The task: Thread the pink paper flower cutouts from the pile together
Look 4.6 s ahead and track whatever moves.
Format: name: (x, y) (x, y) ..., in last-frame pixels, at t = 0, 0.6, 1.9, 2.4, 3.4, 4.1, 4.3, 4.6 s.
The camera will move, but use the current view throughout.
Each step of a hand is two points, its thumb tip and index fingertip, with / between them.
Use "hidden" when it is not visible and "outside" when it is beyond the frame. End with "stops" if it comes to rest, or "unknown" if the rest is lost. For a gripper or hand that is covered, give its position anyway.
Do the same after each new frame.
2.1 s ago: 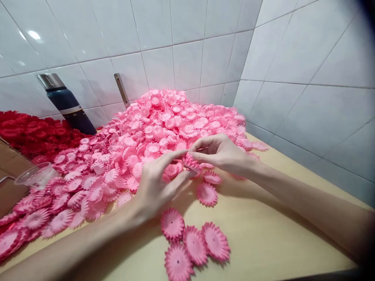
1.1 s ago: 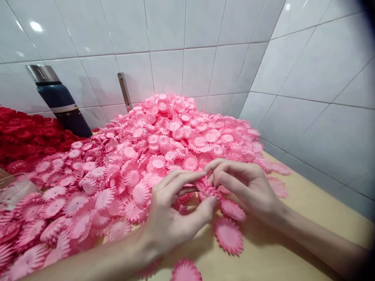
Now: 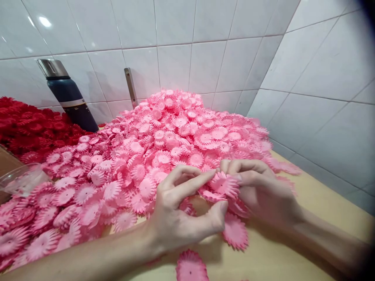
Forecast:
pink paper flower stack: (224, 185) (234, 154) (206, 172) (197, 171) (201, 168) (202, 169) (201, 166) (200, 166)
small pink paper flower stack: hidden (234, 211) (197, 225) stops
dark pink paper flower stack: hidden hidden hidden outside (223, 260) stops
left hand: (221, 200)/(220, 172) (244, 229)/(226, 233) (206, 178)/(204, 163) (206, 177)/(201, 162) (204, 177)/(201, 161) (209, 182)/(202, 163) (204, 173)/(199, 172) (198, 166)/(199, 172)
right hand: (228, 175)/(240, 190) (234, 149)/(243, 162) (215, 175)/(211, 180) outside (208, 170)/(207, 166) stops

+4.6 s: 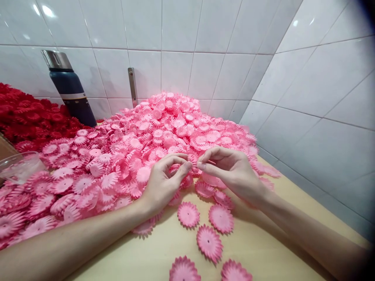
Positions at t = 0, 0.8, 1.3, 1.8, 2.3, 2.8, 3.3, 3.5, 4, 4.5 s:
pink paper flower stack: (195, 164) (183, 157) (193, 162) (195, 164) (188, 156) (196, 162) (194, 162) (191, 159) (190, 160) (195, 164)
left hand: (193, 164)/(193, 170) (186, 160)/(184, 157) (194, 166)/(193, 169) (192, 165)/(194, 168) (181, 160)/(183, 159) (196, 167)/(192, 168) (191, 164)/(193, 169) (184, 161)/(186, 168) (190, 163)/(189, 164) (195, 167)/(194, 171)
right hand: (199, 167)/(202, 164) (210, 148)/(218, 149) (199, 166)/(203, 167) (200, 164)/(203, 163) (221, 143)/(229, 147) (201, 164)/(206, 166) (200, 166)/(202, 166) (207, 156)/(216, 163) (209, 154)/(216, 159) (201, 169)/(204, 169)

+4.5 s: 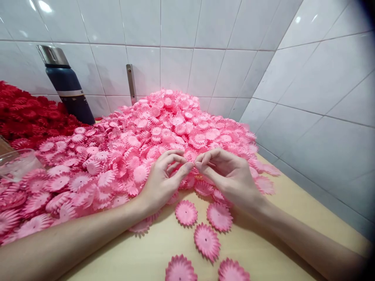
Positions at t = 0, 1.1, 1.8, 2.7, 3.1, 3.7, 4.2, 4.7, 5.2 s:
pink paper flower stack: (193, 161) (192, 161) (180, 157) (195, 164) (194, 163) (194, 162) (187, 159) (195, 164) (194, 164)
left hand: (192, 164)/(191, 168) (193, 167)/(193, 169) (182, 157)/(174, 142) (196, 168)/(194, 171) (194, 165)/(195, 170) (192, 163)/(195, 171) (180, 157)/(181, 166) (198, 168)/(192, 172) (196, 167)/(193, 173)
right hand: (198, 166)/(201, 166) (195, 167)/(200, 162) (218, 143)/(228, 145) (197, 168)/(199, 164) (197, 169)/(202, 163) (197, 165)/(201, 162) (213, 147)/(220, 149) (195, 169)/(201, 161) (197, 166)/(199, 163)

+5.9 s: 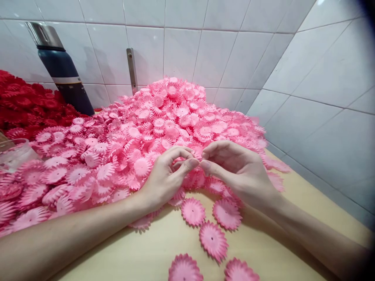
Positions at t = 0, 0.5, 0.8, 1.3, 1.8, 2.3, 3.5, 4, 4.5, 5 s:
pink paper flower stack: (198, 158) (193, 153) (202, 158) (200, 157) (199, 156) (197, 158) (208, 151) hidden hidden hidden
small pink paper flower stack: (193, 212) (193, 212) (193, 212) (193, 212) (193, 212) (193, 212) (193, 212) (200, 212) (198, 163) (199, 161)
left hand: (200, 159)/(197, 166) (189, 152)/(185, 156) (204, 164)/(200, 169) (202, 161)/(203, 168) (191, 155)/(194, 166) (196, 162)/(196, 174) (207, 174)/(198, 160) (216, 200)/(219, 192) (197, 158)/(199, 154) (205, 171)/(200, 155)
right hand: (201, 165)/(205, 157) (229, 135)/(236, 133) (202, 163)/(207, 157) (203, 162)/(207, 156) (214, 151)/(213, 150) (200, 165)/(203, 154) (210, 151)/(218, 143) (222, 142)/(220, 143) (202, 163)/(201, 158) (204, 158)/(206, 158)

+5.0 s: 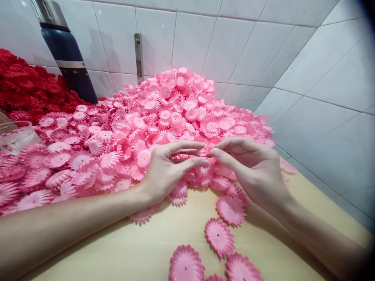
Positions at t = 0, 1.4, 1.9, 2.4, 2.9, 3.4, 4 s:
pink paper flower stack: (230, 210) (233, 200) (205, 149) (206, 153) (201, 146) (205, 155) (197, 148)
left hand: (212, 165)/(207, 149) (238, 209)/(231, 212) (205, 157)/(208, 137) (210, 164)/(206, 150) (201, 152)/(196, 140) (210, 164)/(209, 148) (201, 153)/(199, 144)
right hand: (211, 152)/(213, 152) (222, 148)/(223, 149) (210, 154)/(216, 149) (211, 154)/(217, 150) (227, 144)/(228, 141) (209, 156)/(210, 150) (225, 140)/(233, 139)

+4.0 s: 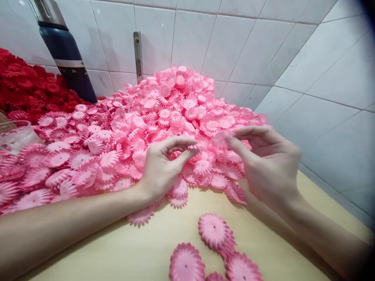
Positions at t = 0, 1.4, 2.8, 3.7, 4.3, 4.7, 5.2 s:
pink paper flower stack: (212, 229) (206, 151) (208, 154) (205, 156) (206, 154) (194, 146) (229, 217)
left hand: (202, 152)/(200, 143) (209, 164)/(205, 143) (212, 163)/(212, 146) (221, 174)/(208, 149) (208, 148)/(195, 158) (185, 138)/(179, 147) (232, 208)/(225, 205)
right hand: (226, 139)/(235, 137) (212, 156)/(216, 150) (211, 153)/(222, 153) (208, 163)/(224, 161) (213, 154)/(230, 158) (233, 137)/(244, 135) (224, 139)/(234, 141)

